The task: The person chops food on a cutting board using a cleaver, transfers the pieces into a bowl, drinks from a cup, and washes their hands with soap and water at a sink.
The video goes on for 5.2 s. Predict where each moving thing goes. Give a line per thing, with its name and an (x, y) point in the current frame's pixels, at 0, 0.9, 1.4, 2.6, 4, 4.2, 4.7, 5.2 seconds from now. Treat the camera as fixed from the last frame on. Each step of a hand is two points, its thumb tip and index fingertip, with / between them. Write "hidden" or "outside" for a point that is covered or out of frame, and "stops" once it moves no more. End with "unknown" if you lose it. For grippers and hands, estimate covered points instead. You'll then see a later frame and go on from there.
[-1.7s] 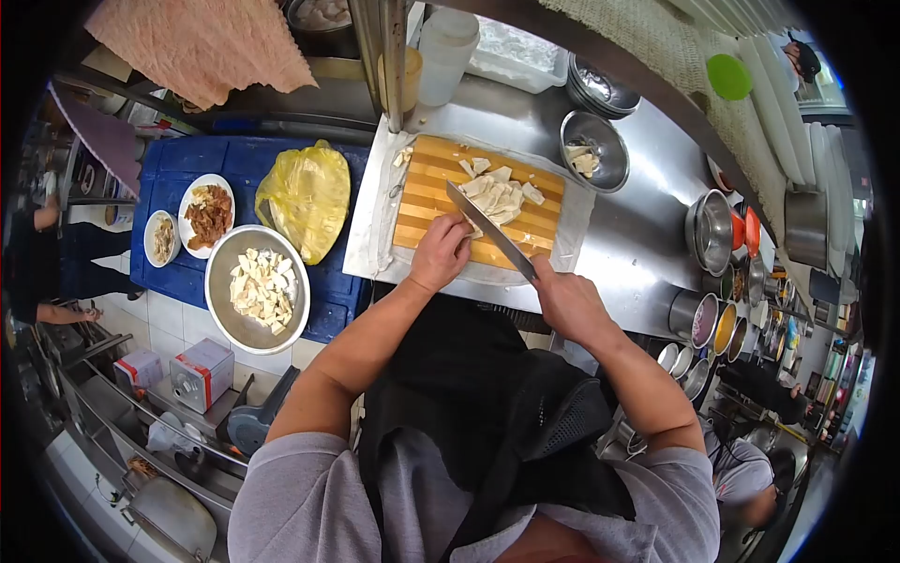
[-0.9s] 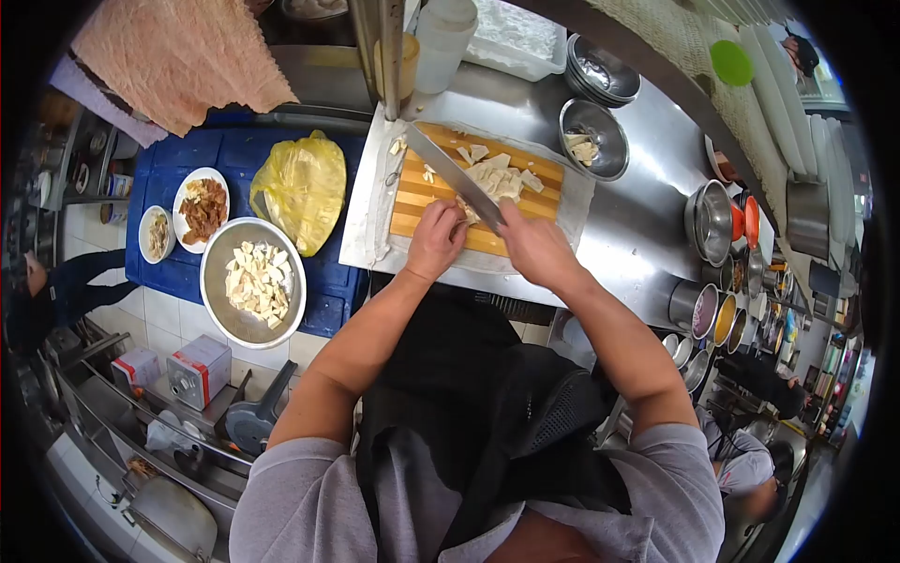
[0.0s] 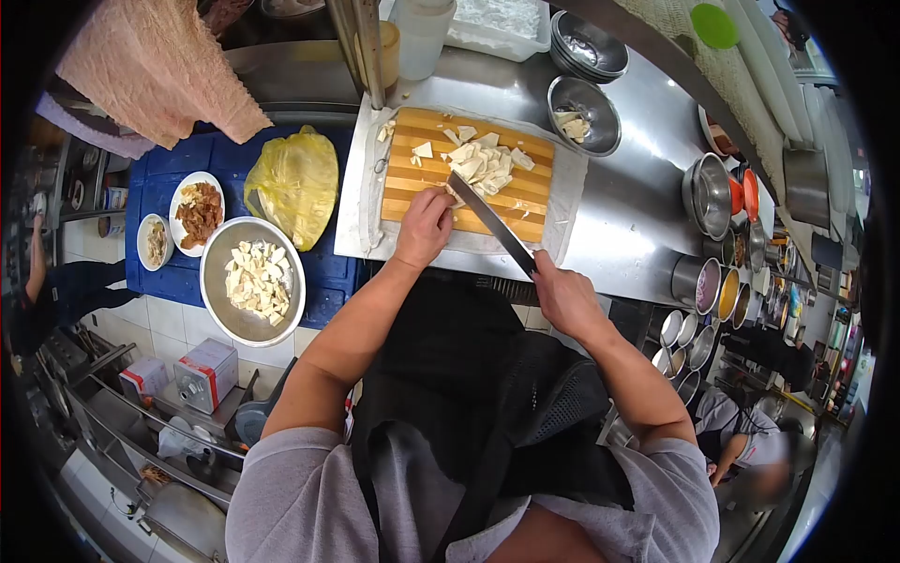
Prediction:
steel cleaver: (499, 231) (539, 241) (515, 220) (487, 243) (542, 277) (540, 281) (529, 212) (492, 198)
pile of chopped pale food pieces: (484, 163) (484, 163) (505, 169) (473, 166) (262, 276) (262, 276) hidden hidden
small bunch of pale food scraps: hidden hidden hidden (460, 138) (460, 138) (460, 138) (478, 138) (485, 163)
left hand: (446, 212)/(453, 201) (441, 186)/(447, 170) (528, 203)/(511, 151) (492, 206)/(479, 180) (213, 276)/(214, 279) (212, 250)/(211, 247) (467, 108)/(464, 98) (478, 161)/(480, 147)
right hand: (537, 278)/(542, 267) (553, 284)/(551, 275) (521, 251)/(521, 244) (480, 275)/(481, 266) (538, 315)/(540, 308) (539, 319)/(541, 307) (528, 248)/(530, 246) (501, 234)/(507, 225)

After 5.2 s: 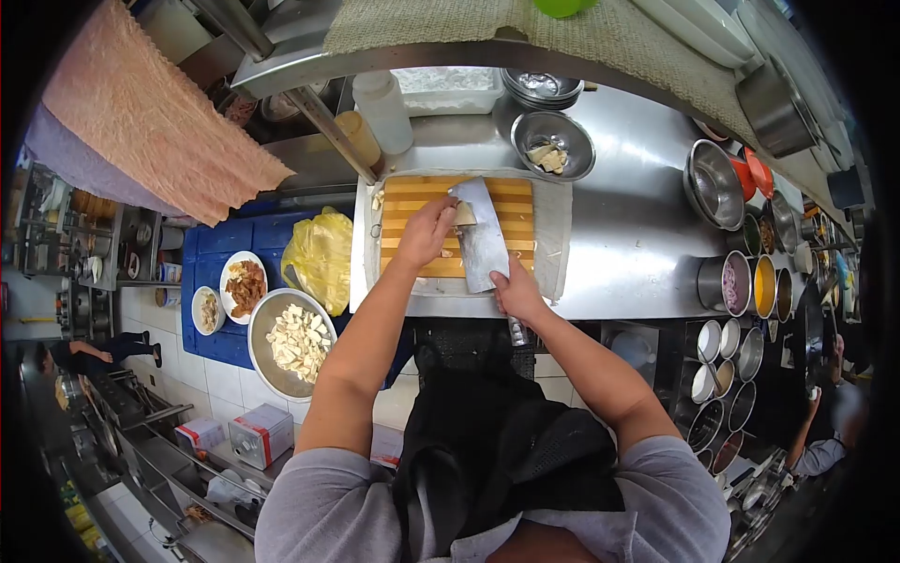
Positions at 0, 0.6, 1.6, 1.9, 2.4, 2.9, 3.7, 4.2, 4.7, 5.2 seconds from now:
steel cleaver: (484, 245) (455, 270) (460, 254) (465, 222) stops
small bunch of pale food scraps: (463, 214) (432, 228) hidden hidden hidden hidden hidden hidden hidden hidden
left hand: (451, 213)/(453, 200) (441, 234)/(429, 217) (257, 329)/(259, 331) (260, 320)/(253, 315) (295, 340)/(294, 335) (296, 339)/(292, 329) (344, 386)/(337, 373) (332, 414)/(325, 397) (331, 417)/(322, 401) (355, 385)/(349, 372)
right hand: (491, 276)/(499, 267) (448, 301)/(453, 295) (464, 289)/(468, 277) (488, 248)/(496, 222) (549, 408)/(547, 397) (546, 430)/(539, 412) (550, 307)/(550, 291) (546, 283)/(554, 268) (553, 321)/(562, 301) (633, 421)/(664, 376)

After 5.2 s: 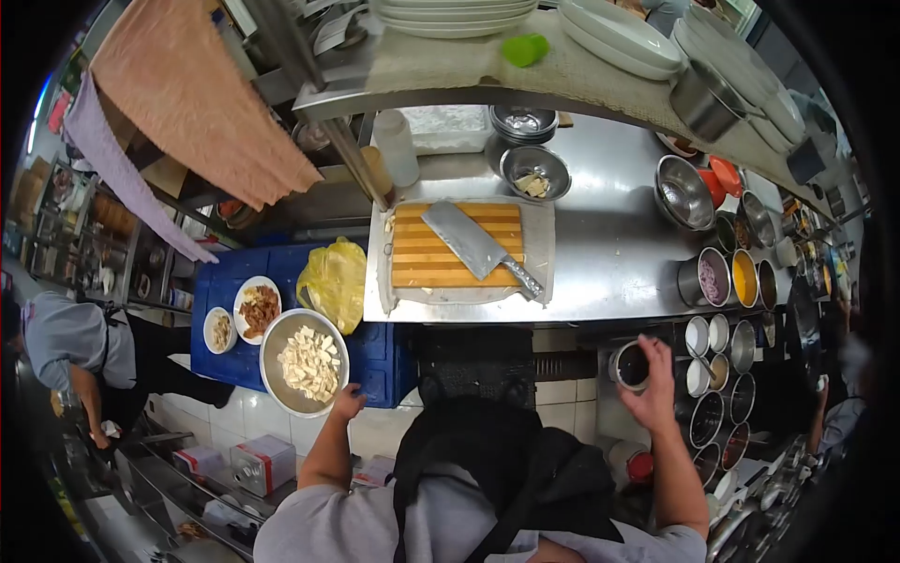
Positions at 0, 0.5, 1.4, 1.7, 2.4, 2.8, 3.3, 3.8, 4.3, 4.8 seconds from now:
paper cup with colorful sticker: (631, 366) (474, 462) (213, 499) (212, 501) (213, 502) (255, 479) (339, 421) (413, 521) (496, 544) (549, 553)
left hand: (364, 397)/(358, 387) (363, 396)/(358, 386) (348, 418)/(342, 409) (349, 410)/(343, 402) (347, 406)/(341, 397) (347, 407)/(341, 398) (345, 413)/(339, 400) (350, 413)/(344, 399) (366, 407)/(360, 393) (373, 405)/(368, 390)
right hand: (625, 387)/(644, 338) (491, 486)/(449, 374) (190, 510)/(187, 490) (201, 515)/(199, 499) (205, 511)/(197, 490) (253, 462)/(193, 405) (378, 439)/(260, 322) (415, 524)/(348, 462) (467, 520)/(461, 522) (505, 530)/(519, 537)

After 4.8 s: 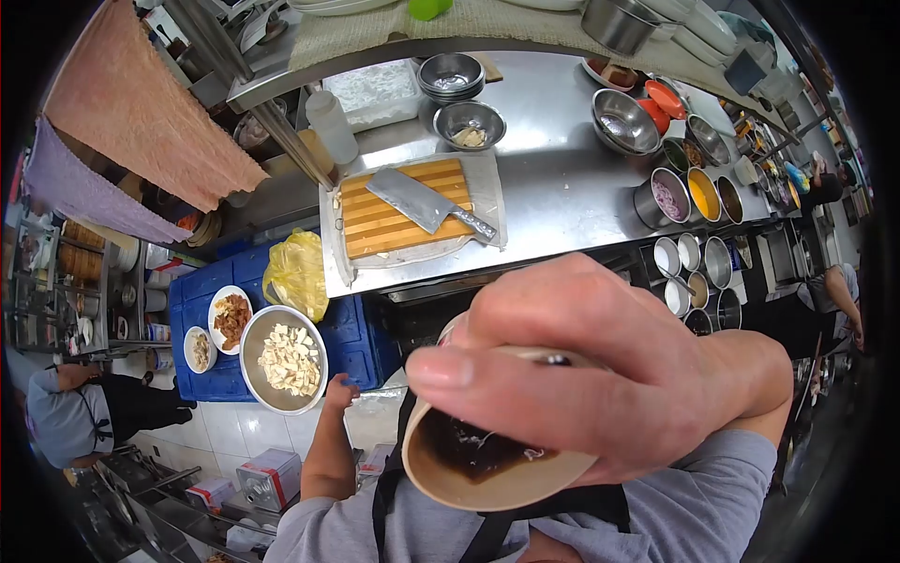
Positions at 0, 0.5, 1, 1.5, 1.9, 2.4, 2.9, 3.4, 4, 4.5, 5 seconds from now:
paper cup with colorful sticker: (495, 422) (467, 446) (418, 452) (341, 448) (391, 354) (406, 328) (422, 368) (422, 367) (352, 429) (298, 440) (282, 445)
right hand: (441, 408)/(423, 369) (401, 485)/(422, 449) (384, 476)/(424, 456) (268, 347)/(246, 301) (366, 337)/(307, 229) (414, 378)/(321, 214) (425, 405)/(337, 256) (436, 409)/(354, 287) (345, 431)/(298, 382) (280, 458)/(294, 433) (284, 485)/(288, 448)

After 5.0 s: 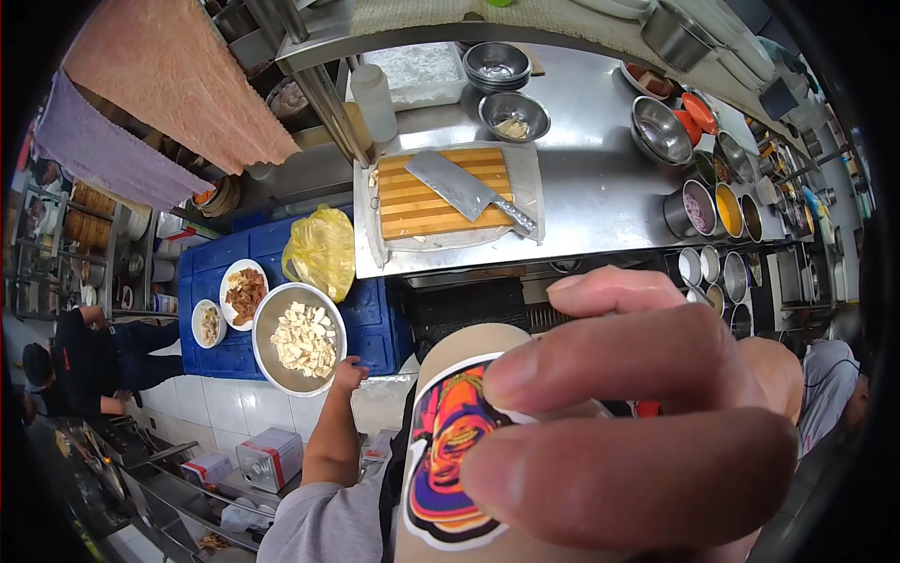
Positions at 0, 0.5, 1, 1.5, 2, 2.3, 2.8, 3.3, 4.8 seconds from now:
paper cup with colorful sticker: (478, 450) (454, 361) (490, 340) (448, 375) (407, 374) (397, 384) (313, 399) (270, 444) (587, 361)
left hand: (367, 370)/(360, 359) (369, 365)/(361, 355) (363, 373)/(358, 359) (360, 379)/(358, 366) (362, 373)/(355, 364) (367, 372)/(362, 364) (362, 376)/(360, 362) (362, 376)/(358, 366) (339, 346)/(340, 335)
right hand: (460, 502)/(521, 452) (366, 455)/(418, 439) (428, 361)/(414, 152) (417, 350)/(366, 204) (431, 414)/(318, 276) (410, 400)/(313, 289) (329, 457)/(268, 411) (252, 528)/(274, 477) (530, 361)/(628, 158)

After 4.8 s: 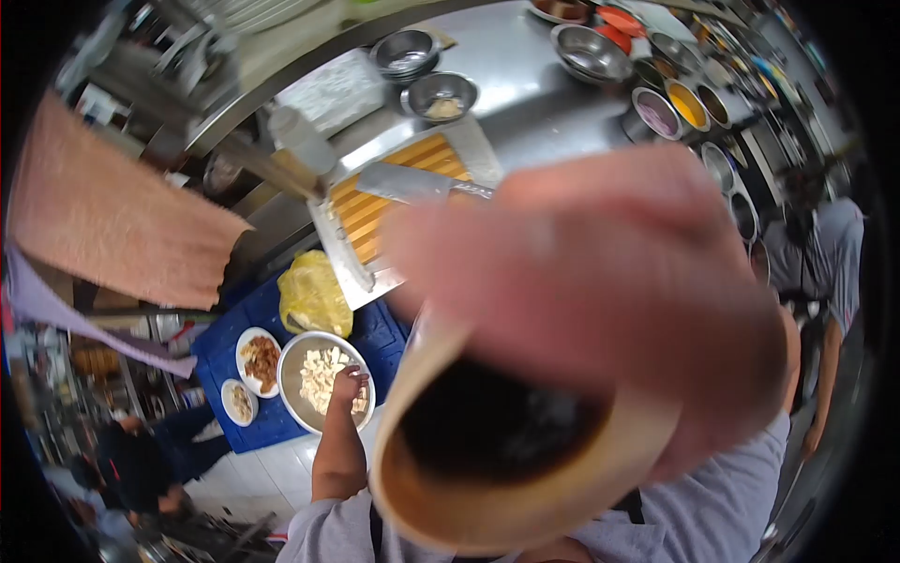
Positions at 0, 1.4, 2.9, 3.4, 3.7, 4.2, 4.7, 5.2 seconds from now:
long pale food strip: hidden hidden hidden hidden hidden hidden (311, 322) (290, 335)
left hand: (363, 377)/(361, 367) (418, 426)/(420, 423) (312, 305)/(305, 307) (323, 317)/(319, 314) (315, 310)/(312, 311) (311, 294)/(311, 298) (302, 320)/(304, 324) (276, 333)/(281, 323)
right hand: (478, 404)/(442, 192) (506, 210)/(507, 193) (547, 208)/(538, 198) (521, 195)/(513, 186) (534, 207)/(527, 198) (549, 221)/(541, 210) (523, 212)/(518, 203) (539, 209)/(533, 200)

